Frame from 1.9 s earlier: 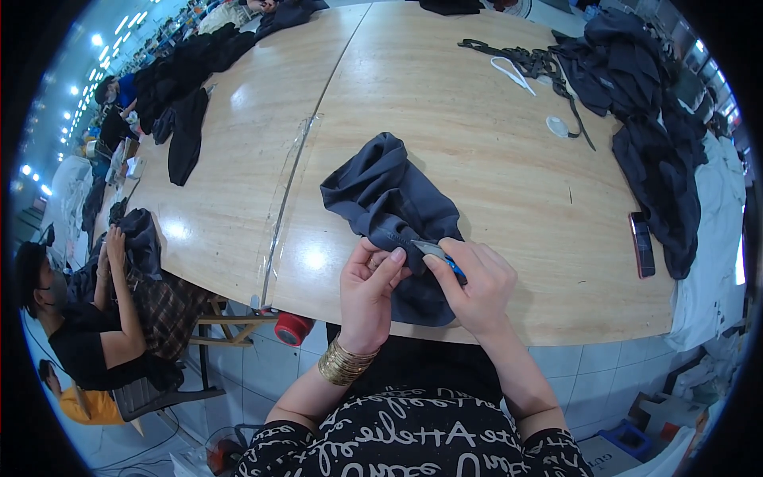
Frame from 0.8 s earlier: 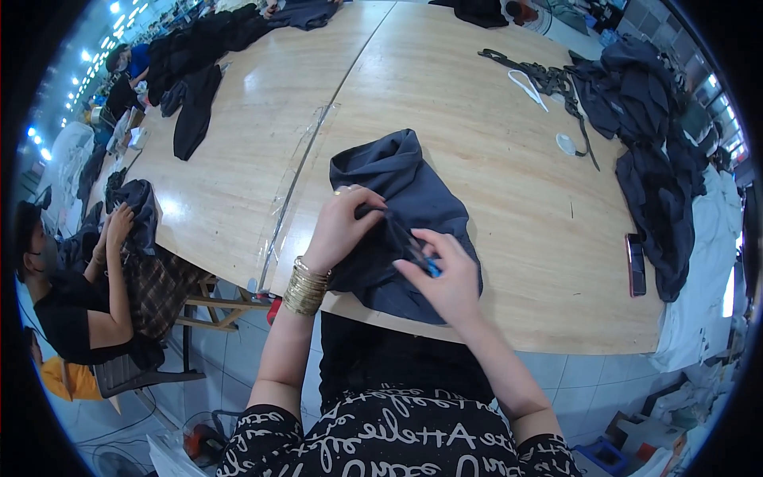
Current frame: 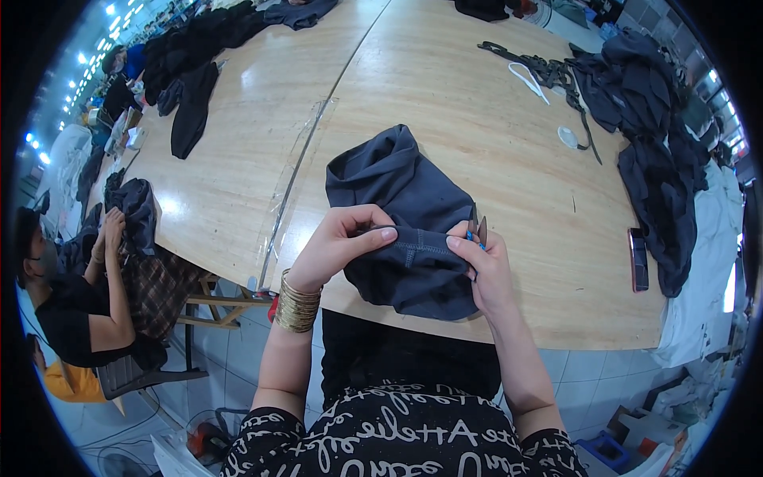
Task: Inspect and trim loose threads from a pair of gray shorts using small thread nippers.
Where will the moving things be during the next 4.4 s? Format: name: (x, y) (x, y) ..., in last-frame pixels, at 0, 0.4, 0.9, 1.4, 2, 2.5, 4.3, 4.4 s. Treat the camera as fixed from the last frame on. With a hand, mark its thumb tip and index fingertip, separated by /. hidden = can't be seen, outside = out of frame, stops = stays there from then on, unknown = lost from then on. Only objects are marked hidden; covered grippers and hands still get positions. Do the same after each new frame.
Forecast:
gray shorts: (403, 221) (404, 214) (406, 215) (405, 214) (390, 185) (398, 191) (375, 209) (375, 212)
blue-handled thread nippers: (477, 233) (472, 258) (436, 290) (492, 246) (486, 259) (463, 265) (460, 231) (464, 232)
left hand: (394, 232)/(394, 237) (419, 245)/(413, 255) (425, 247)/(421, 262) (425, 255)/(420, 260) (383, 221)/(385, 214) (413, 235)/(416, 228) (365, 244)/(349, 222) (350, 238)/(334, 217)
right hand: (449, 238)/(448, 247) (449, 248)/(451, 236) (446, 274)/(437, 256) (462, 243)/(459, 247) (463, 252)/(474, 246) (444, 269)/(459, 257) (458, 235)/(455, 216) (463, 236)/(460, 218)

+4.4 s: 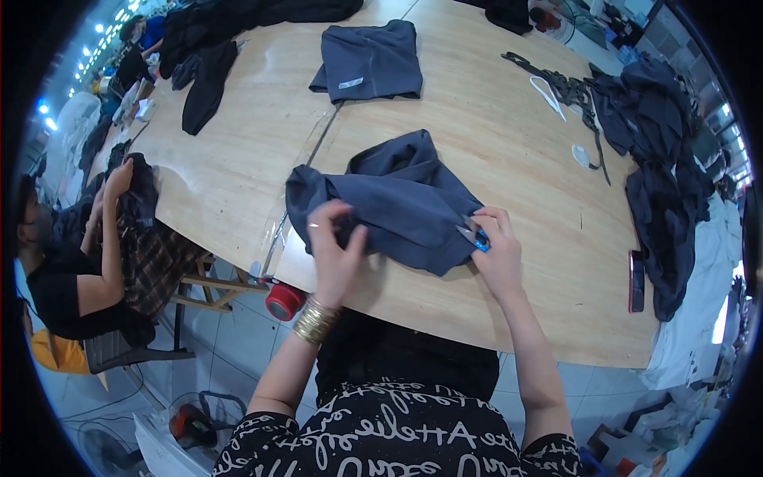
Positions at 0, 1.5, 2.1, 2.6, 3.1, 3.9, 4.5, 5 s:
gray shorts: (390, 207) (488, 185) (475, 260) (464, 270) (468, 262) stops
blue-handled thread nippers: (476, 236) (662, 165) (583, 217) (557, 244) (515, 280) (536, 276) (550, 273) (561, 262)
left hand: (362, 231)/(347, 208) (297, 90)/(328, 92) (391, 233)/(435, 215) (480, 248)/(479, 248) (478, 256)/(476, 264) (481, 264)/(479, 268) (468, 262)/(467, 264) (467, 222)/(460, 206)
right hand: (474, 241)/(473, 222) (653, 198)/(645, 188) (572, 245)/(579, 241) (540, 250)/(548, 247) (503, 282)/(518, 270) unknown

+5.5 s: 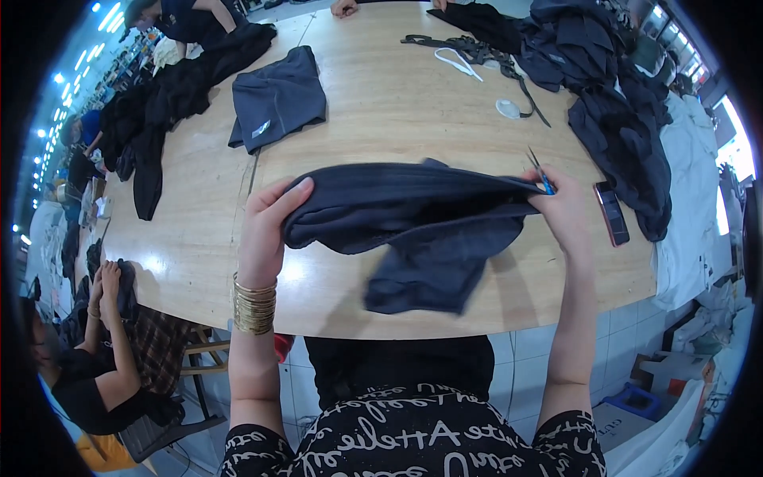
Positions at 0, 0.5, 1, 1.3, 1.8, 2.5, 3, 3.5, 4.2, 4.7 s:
gray shorts: (417, 227) (432, 238) (409, 251) (408, 254) (406, 266) (398, 260) (399, 262) (399, 262) (392, 257) (390, 244)
blue-handled thread nippers: (542, 176) (483, 220) (536, 189) (537, 190) (499, 208) (456, 294) (443, 298) (443, 298) (454, 273) (484, 291)
left hand: (311, 185)/(324, 191) (391, 249)/(384, 187) (294, 214)/(317, 217) (297, 221)/(320, 221) (380, 298)/(382, 289) (398, 281)/(399, 286) (400, 282)/(409, 288) (399, 284)/(404, 292) (408, 312)/(406, 294) (320, 252)/(309, 253)
right hand: (529, 195)/(527, 182) (466, 240)/(459, 231) (527, 213)/(520, 209) (529, 221)/(524, 213) (490, 241)/(474, 233) (442, 304)/(459, 277) (434, 308)/(450, 291) (436, 306)/(450, 291) (455, 280)/(451, 257) (476, 277)/(476, 268)

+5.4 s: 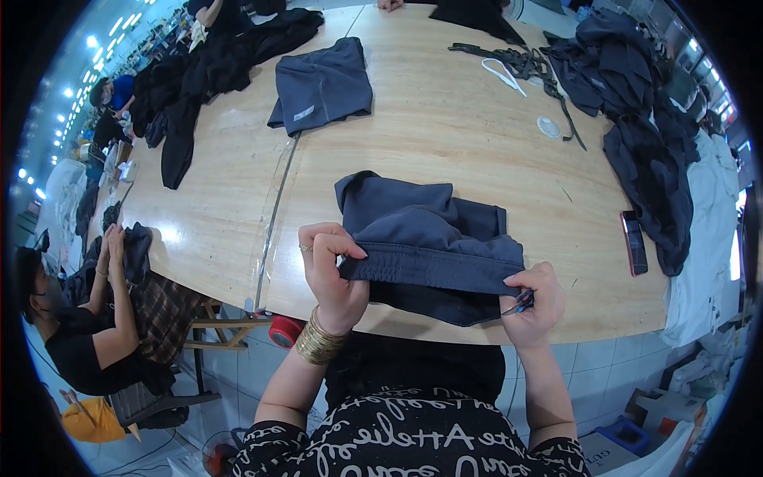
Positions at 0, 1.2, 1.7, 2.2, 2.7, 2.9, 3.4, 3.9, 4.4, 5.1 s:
gray shorts: (427, 247) (436, 266) (431, 269) (638, 170) (612, 58) stops
blue-handled thread nippers: (520, 304) (575, 251) (526, 289) (741, 208) (597, 224) (497, 227) (487, 222) (516, 202) (537, 169) (572, 256)
gray shorts: hidden hidden hidden hidden hidden hidden (317, 46) (328, 51) (362, 188) (467, 237)
left hand: (362, 252)/(355, 251) (353, 231)/(358, 234) (390, 271)/(387, 263) (342, 240)/(347, 233) (344, 235)/(350, 230) (358, 156)/(359, 148) (282, 61)/(272, 54) outside (307, 82)/(305, 83) (358, 215)/(374, 200)
right hand: (510, 281)/(514, 281) (544, 254)/(547, 249) (500, 296)/(512, 274) unknown

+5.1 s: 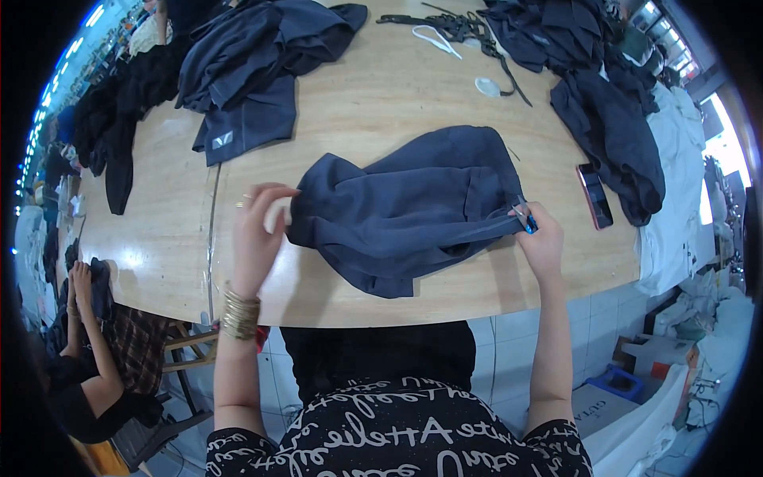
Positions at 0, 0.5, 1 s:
blue-handled thread nippers: (526, 218) (531, 218) (507, 272)
left hand: (283, 210)/(296, 192) (420, 237)/(416, 251) (417, 231)/(422, 251)
right hand: (515, 224)/(520, 212) (513, 228)/(515, 217) (467, 286)/(480, 242)

